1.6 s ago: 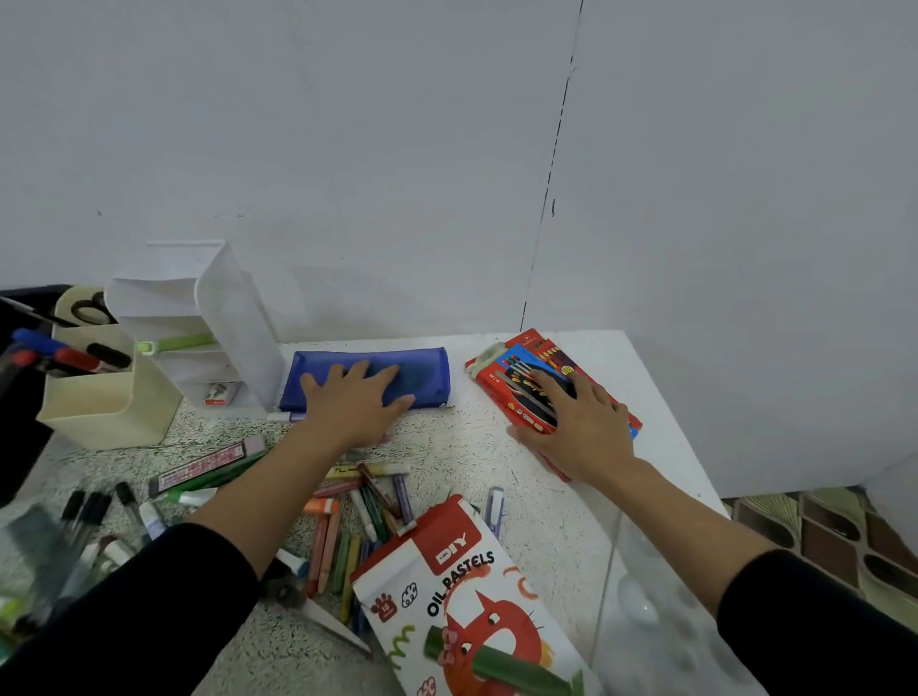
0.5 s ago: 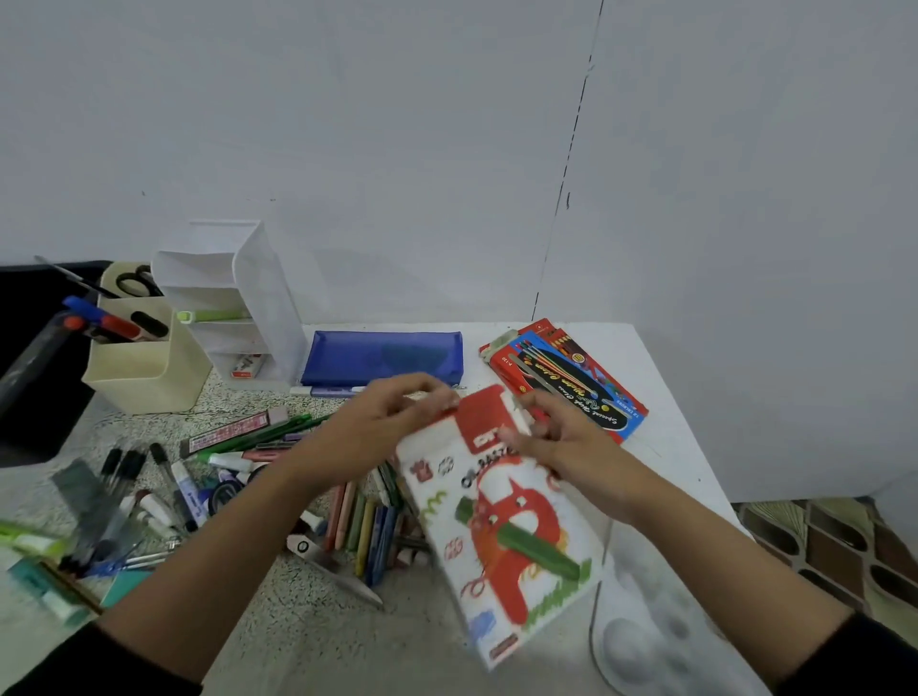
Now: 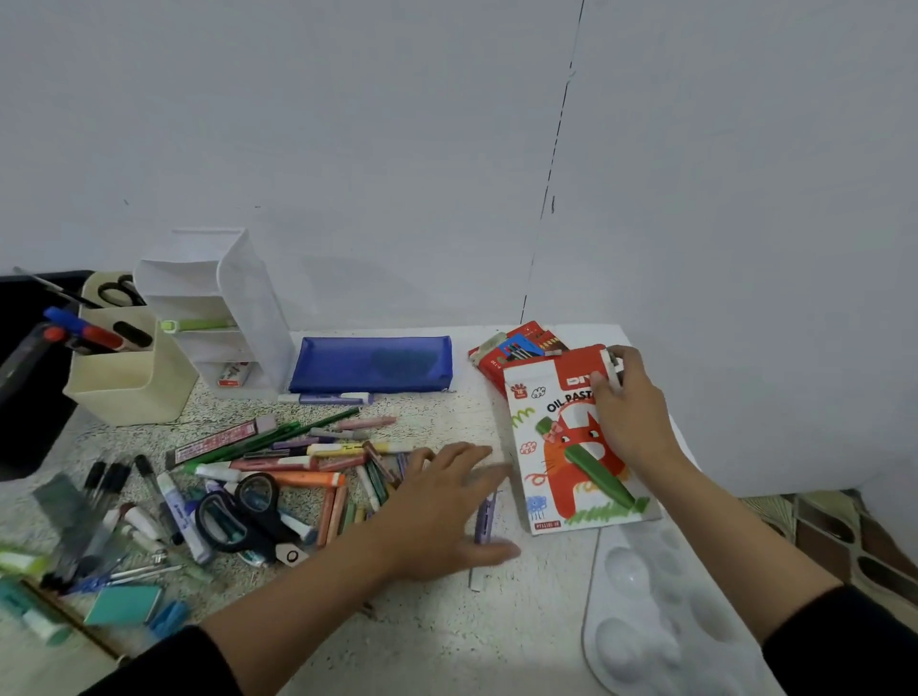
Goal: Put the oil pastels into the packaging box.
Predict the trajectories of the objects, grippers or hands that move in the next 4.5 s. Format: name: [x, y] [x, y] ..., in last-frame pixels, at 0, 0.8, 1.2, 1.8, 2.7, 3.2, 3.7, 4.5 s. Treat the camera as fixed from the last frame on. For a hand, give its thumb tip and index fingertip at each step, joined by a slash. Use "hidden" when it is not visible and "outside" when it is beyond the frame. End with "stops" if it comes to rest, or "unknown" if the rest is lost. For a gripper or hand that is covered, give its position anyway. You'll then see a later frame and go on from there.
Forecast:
oil pastels box: [577, 439] [513, 528] [514, 498] stops
peach highlighter: hidden [421, 517] [418, 504] [381, 458] [86, 374] [173, 332] [175, 332] [155, 328]
purple highlighter: [482, 538] [482, 538] [436, 508] [425, 428] [136, 309] [186, 331] [197, 330] [185, 329]
left hand: [518, 541]/[512, 455] [445, 492]/[438, 436] [434, 526]/[420, 467] [376, 448]/[355, 411] [83, 383]/[121, 373] [171, 332]/[168, 337] [167, 341]/[187, 327] [157, 332]/[138, 262]
right hand: [597, 367]/[600, 353] [498, 470]/[492, 457] [420, 507]/[425, 452] [411, 442]/[409, 382] [161, 312]/[172, 307] [204, 341]/[198, 329] [206, 338]/[199, 328] [197, 336]/[197, 327]

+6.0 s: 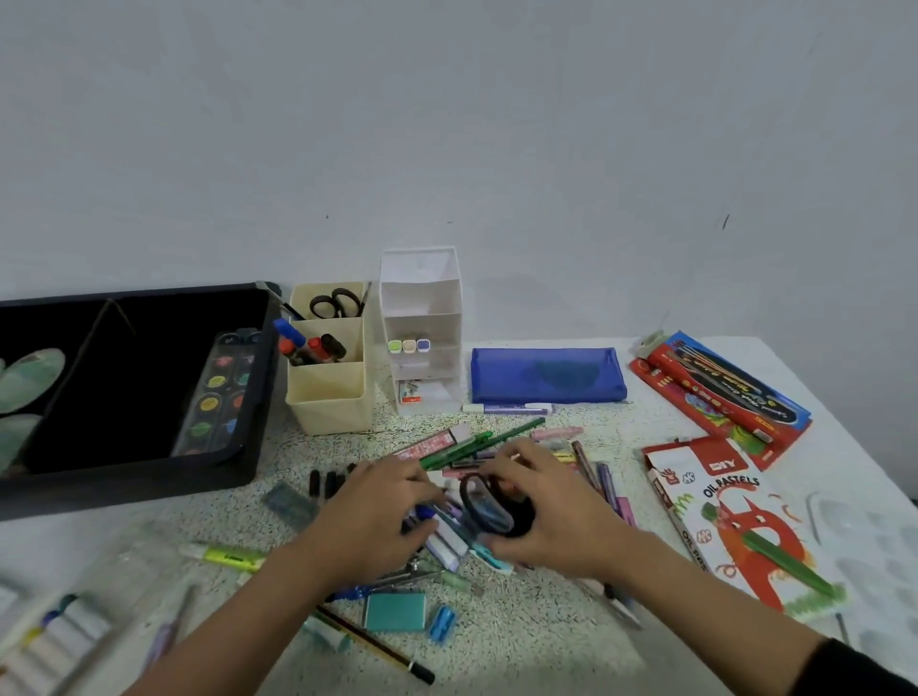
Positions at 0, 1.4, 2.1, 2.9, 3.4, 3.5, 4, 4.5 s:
blue highlighter: [427, 514] [400, 361] [409, 335] [442, 351] [443, 345] stops
orange highlighter: hidden [486, 473] [481, 348] [463, 357] [457, 346] stops
large black-handled scissors: [531, 534] [600, 509] stops
left hand: [447, 514]/[455, 488] [420, 375]/[417, 344] [419, 343]/[401, 322] [432, 358]/[443, 320] [437, 339]/[444, 332] [437, 340]/[445, 335] [438, 341]/[437, 327] [438, 430]/[434, 417]
right hand: [477, 539]/[473, 466] [497, 470]/[498, 464] [470, 341]/[477, 343] [450, 358]/[448, 352] [455, 345]/[444, 335] [456, 344]/[441, 333] [469, 355]/[461, 349] [486, 405]/[476, 403]

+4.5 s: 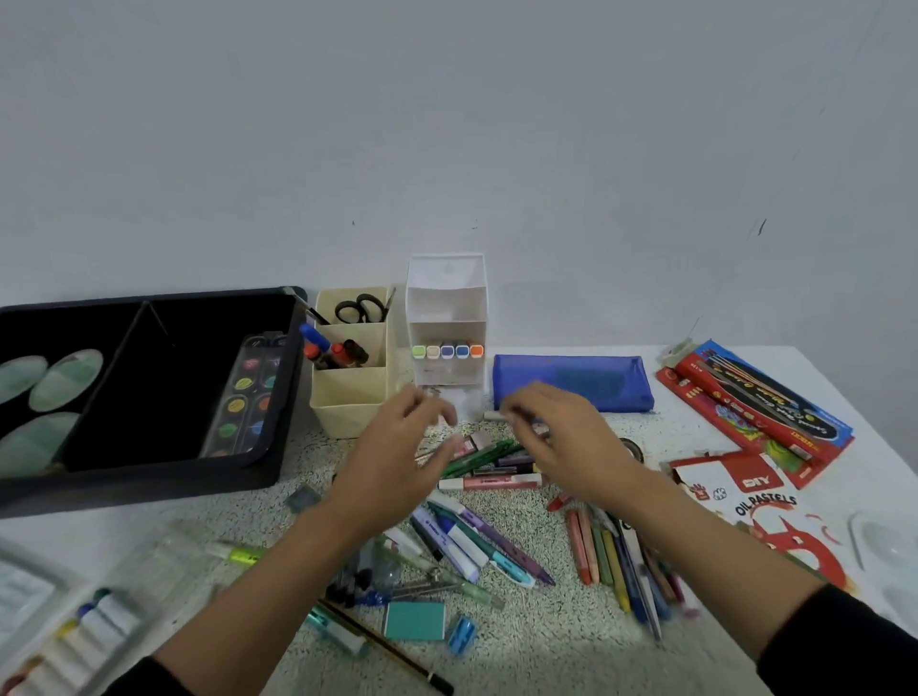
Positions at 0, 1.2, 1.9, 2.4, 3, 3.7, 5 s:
large black-handled scissors: [628, 534] [628, 534] [629, 509] [688, 484] [669, 462] stops
coral red highlighter: [491, 482] [621, 454] [634, 439] [707, 437] [694, 444] [661, 443] [472, 325]
pale yellow highlighter: [563, 468] [563, 468] [563, 468] [563, 468] [563, 468] [582, 478] [409, 346]
left hand: [460, 439]/[456, 425] [561, 539]/[566, 516] [609, 537]/[607, 489] [614, 515]/[624, 475] [617, 461]/[618, 441] [623, 475]/[612, 470] [419, 353]/[406, 329]
right hand: [508, 414]/[499, 412] [608, 407]/[609, 402] [588, 478]/[638, 454] [684, 440]/[713, 464] [675, 446]/[681, 430] [643, 431]/[651, 458] [456, 325]/[472, 323]

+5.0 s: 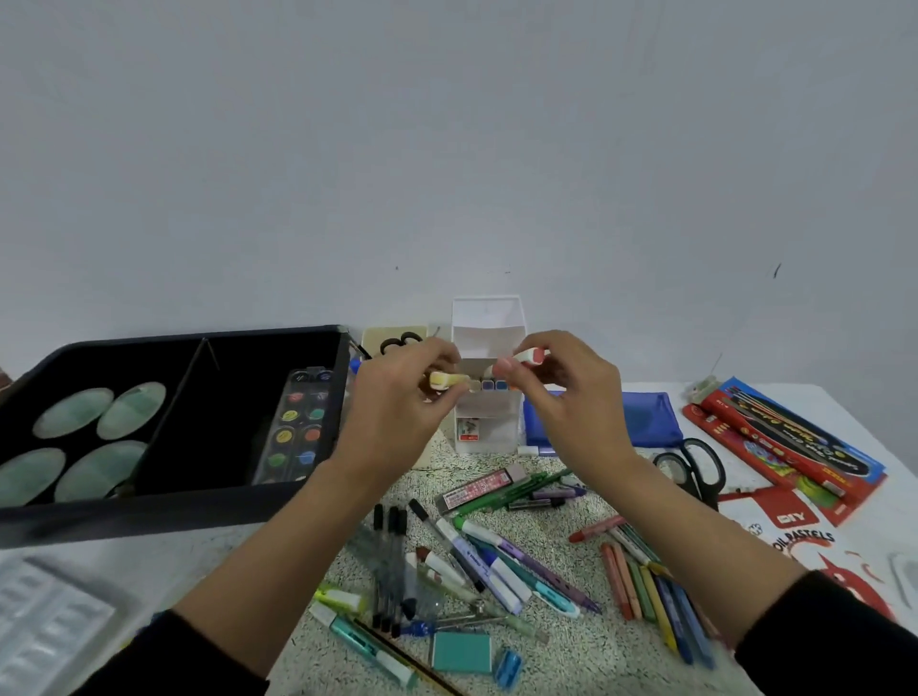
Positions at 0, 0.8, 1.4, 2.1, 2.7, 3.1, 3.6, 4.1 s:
coral red highlighter: [516, 360] [482, 377] [472, 379] stops
lavender-blue highlighter: [479, 565] [479, 565] [479, 565] [479, 565] [479, 565] [479, 565] [494, 583] [491, 590]
left hand: [469, 386]/[458, 363] [461, 393]/[473, 366] [428, 373]/[445, 340] [460, 376]/[453, 360] [465, 371]/[456, 361] [457, 377]/[447, 372] [483, 573]/[490, 552] [483, 580]/[491, 570]
right hand: [504, 360]/[518, 359] [481, 384]/[471, 370] [473, 384]/[470, 373] [479, 377]/[477, 381] [483, 380]/[472, 367] [490, 396]/[471, 363] [511, 558]/[496, 552] [520, 578]/[505, 552]

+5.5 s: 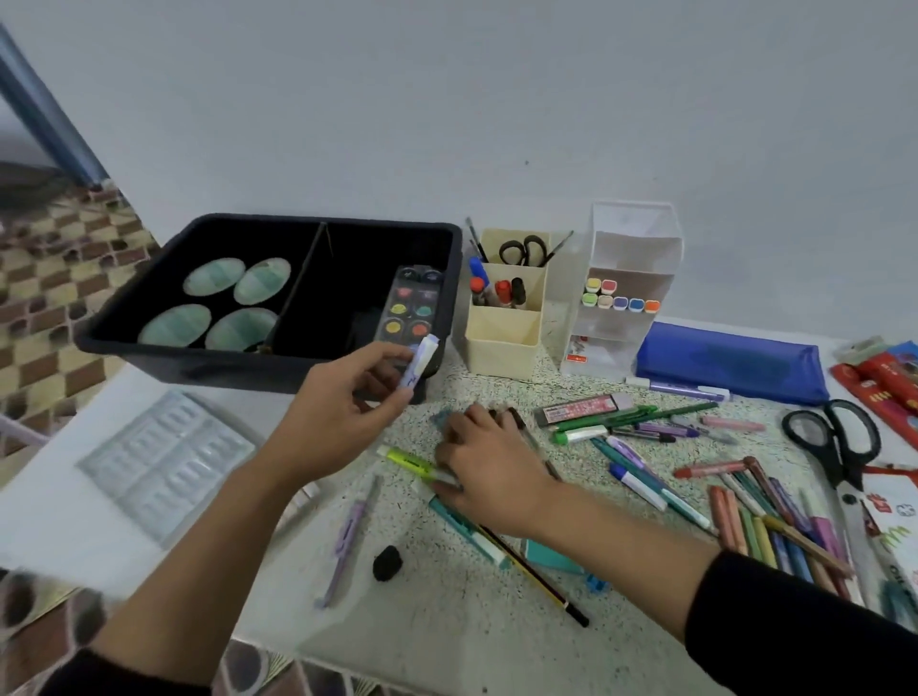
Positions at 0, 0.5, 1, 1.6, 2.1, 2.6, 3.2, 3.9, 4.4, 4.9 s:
lavender-blue highlighter: [417, 364] [516, 324] [632, 267] [626, 297] [628, 292] stops
neon yellow highlighter: [416, 464] [553, 378] [713, 275] [652, 296] [644, 289] stops
teal highlighter: [469, 531] [469, 531] [469, 531] [469, 531] [469, 531] [469, 531] [469, 531] [469, 531] [470, 530] [552, 410]
lilac highlighter: [344, 542] [344, 542] [344, 542] [344, 542] [344, 542] [344, 542] [344, 542] [344, 542] [356, 508] [490, 404]
left hand: [409, 391]/[418, 361] [510, 349]/[517, 321] [645, 285]/[646, 276] [647, 299]/[653, 268] [622, 286]/[613, 268] [614, 284]/[613, 269] [604, 287]/[598, 271] [404, 421]/[402, 425] [383, 504]/[391, 481] [511, 393]/[531, 384]
right hand: [431, 481]/[446, 466] [554, 379]/[553, 369] [731, 288]/[712, 270] [649, 306]/[641, 290] [652, 303]/[646, 288] [640, 295]/[649, 297] [651, 303]/[639, 293] [483, 434]/[483, 424] [421, 498]/[446, 491] [542, 365]/[538, 376]

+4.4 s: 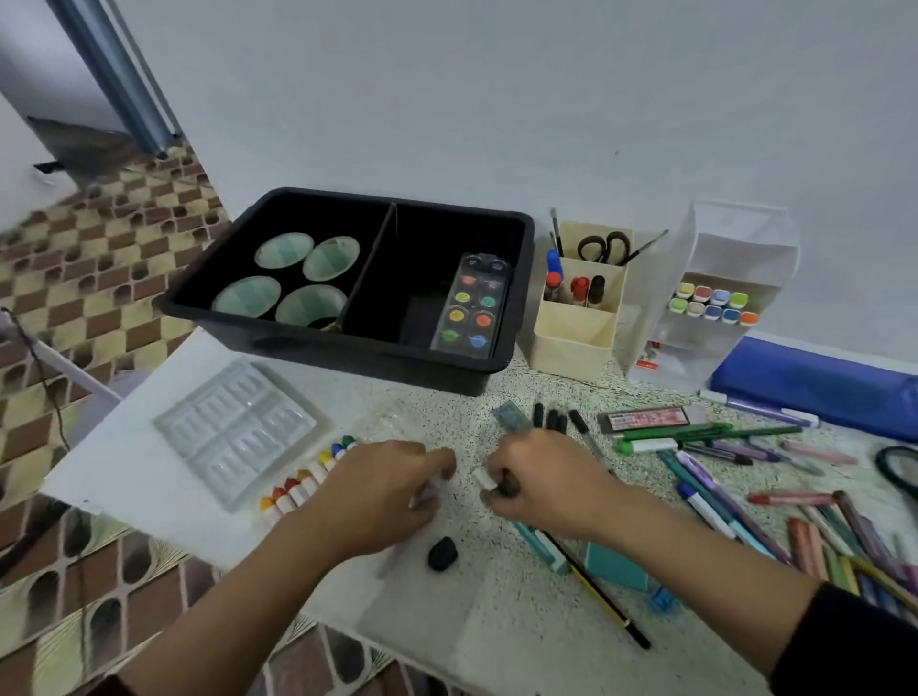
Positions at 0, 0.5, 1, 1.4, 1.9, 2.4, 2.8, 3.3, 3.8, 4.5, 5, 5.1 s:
teal highlighter: [528, 531] [628, 419] [783, 330] [791, 324] [786, 299] [771, 306] [771, 304] [763, 301] [754, 301] stops
lilac highlighter: [420, 497] [579, 409] [740, 302] [727, 280] [729, 267] [761, 256] [782, 258] [775, 246] [758, 263] [757, 276] [786, 271] [762, 270]
left hand: [444, 495]/[452, 473] [594, 398]/[616, 390] [718, 303]/[715, 296] [709, 283]/[719, 278] [703, 281]/[716, 275] [739, 264]/[731, 253] [760, 281]/[730, 262] [748, 261]/[719, 254] [745, 272]/[700, 268] [758, 292]/[716, 265] [744, 275]/[767, 231] [730, 274]/[728, 237]
right hand: [481, 493]/[507, 489] [630, 371]/[623, 383] [817, 338]/[793, 314] [782, 314]/[769, 317] [780, 300]/[771, 287] [757, 306]/[768, 294] [754, 315]/[773, 293] [746, 303]/[751, 282] [744, 299]/[741, 286] [766, 284]/[752, 292] stops

